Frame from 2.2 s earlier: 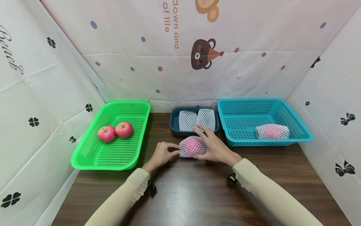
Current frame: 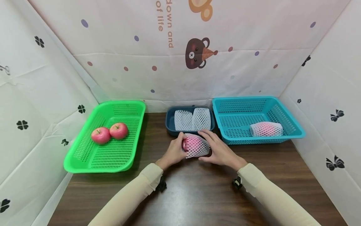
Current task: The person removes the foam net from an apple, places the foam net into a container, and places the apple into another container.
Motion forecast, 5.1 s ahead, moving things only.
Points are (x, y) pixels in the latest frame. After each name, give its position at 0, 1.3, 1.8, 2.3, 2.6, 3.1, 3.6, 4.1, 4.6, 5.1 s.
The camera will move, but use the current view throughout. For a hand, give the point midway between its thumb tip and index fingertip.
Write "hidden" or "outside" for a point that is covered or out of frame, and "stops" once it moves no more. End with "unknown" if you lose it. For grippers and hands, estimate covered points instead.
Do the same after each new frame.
red apple: (191, 145) (184, 146) (176, 147) (173, 147) stops
white foam net: (196, 146) (190, 147) (189, 145) (191, 145) (191, 141) (191, 129) (185, 115) (181, 114) (179, 115) (181, 117)
left hand: (188, 146) (185, 149) (181, 146) (175, 149) stops
right hand: (200, 146) (198, 145) (198, 145) (201, 144) (201, 139) (198, 130) (190, 122) (184, 121) stops

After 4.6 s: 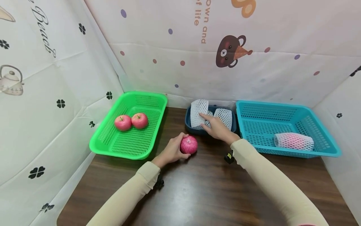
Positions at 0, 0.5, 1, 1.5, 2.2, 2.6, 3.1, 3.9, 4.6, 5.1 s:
red apple: (188, 145) (189, 145) (189, 145) (190, 145) (190, 145) (191, 145) (191, 145) (190, 144) (184, 134) (177, 125)
left hand: (191, 147) (190, 146) (191, 146) (191, 143) (191, 147) (192, 147) (192, 147) (191, 147) (186, 137) (178, 128)
right hand: (201, 119) (203, 121) (204, 117) (197, 124) (197, 126) (199, 125) (200, 127) (200, 140) (198, 139) (192, 138)

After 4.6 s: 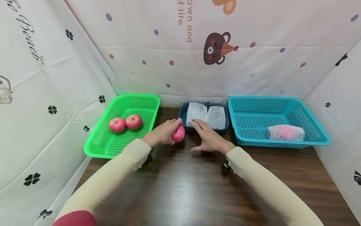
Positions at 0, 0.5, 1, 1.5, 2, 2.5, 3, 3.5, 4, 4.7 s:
red apple: (178, 133) (169, 125) (159, 117) (148, 115) (139, 115) (136, 116) (134, 117) (132, 117) (131, 120) (128, 125)
left hand: (180, 135) (171, 127) (161, 120) (150, 116) (141, 116) (138, 117) (136, 118) (135, 119) (132, 121) (126, 127)
right hand: (191, 137) (185, 136) (177, 135) (167, 136) (159, 134) (155, 132) (153, 131) (152, 130) (149, 130) (149, 129)

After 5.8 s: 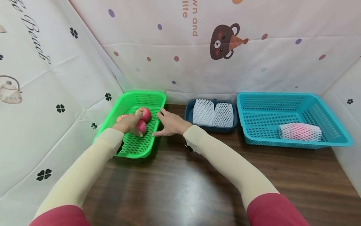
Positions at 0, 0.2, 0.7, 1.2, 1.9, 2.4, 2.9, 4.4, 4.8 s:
left hand: (143, 127) (143, 128) (144, 124) (143, 125) (145, 119) (150, 114) (155, 110) (186, 109) (199, 111)
right hand: (154, 126) (154, 126) (154, 126) (154, 126) (156, 125) (165, 122) (173, 120) (209, 111) (221, 109)

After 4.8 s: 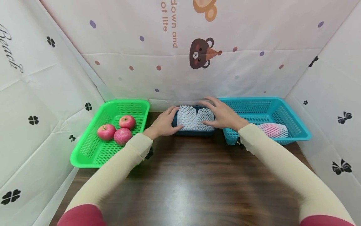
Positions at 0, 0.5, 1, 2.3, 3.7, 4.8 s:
apple wrapped in foam net: (272, 131) (272, 131) (272, 131) (272, 131) (272, 131) (257, 128)
left hand: (182, 116) (199, 119) (214, 124) (228, 132) stops
right hand: (203, 113) (218, 111) (232, 111) (244, 114) (263, 128) (266, 130)

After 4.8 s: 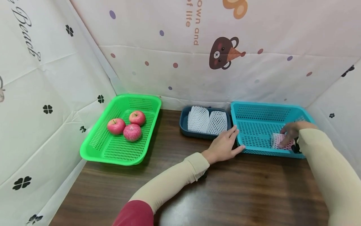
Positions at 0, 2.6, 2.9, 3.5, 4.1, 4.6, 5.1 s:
apple wrapped in foam net: (284, 141) (284, 132) (284, 131) (277, 131) (266, 129) (258, 130) (250, 133)
left hand: (244, 139) (234, 133) (230, 133) (219, 132) (209, 133) (203, 134) (198, 135)
right hand: (285, 140) (282, 129) (281, 127) (275, 127) (265, 127) (257, 129) (249, 132)

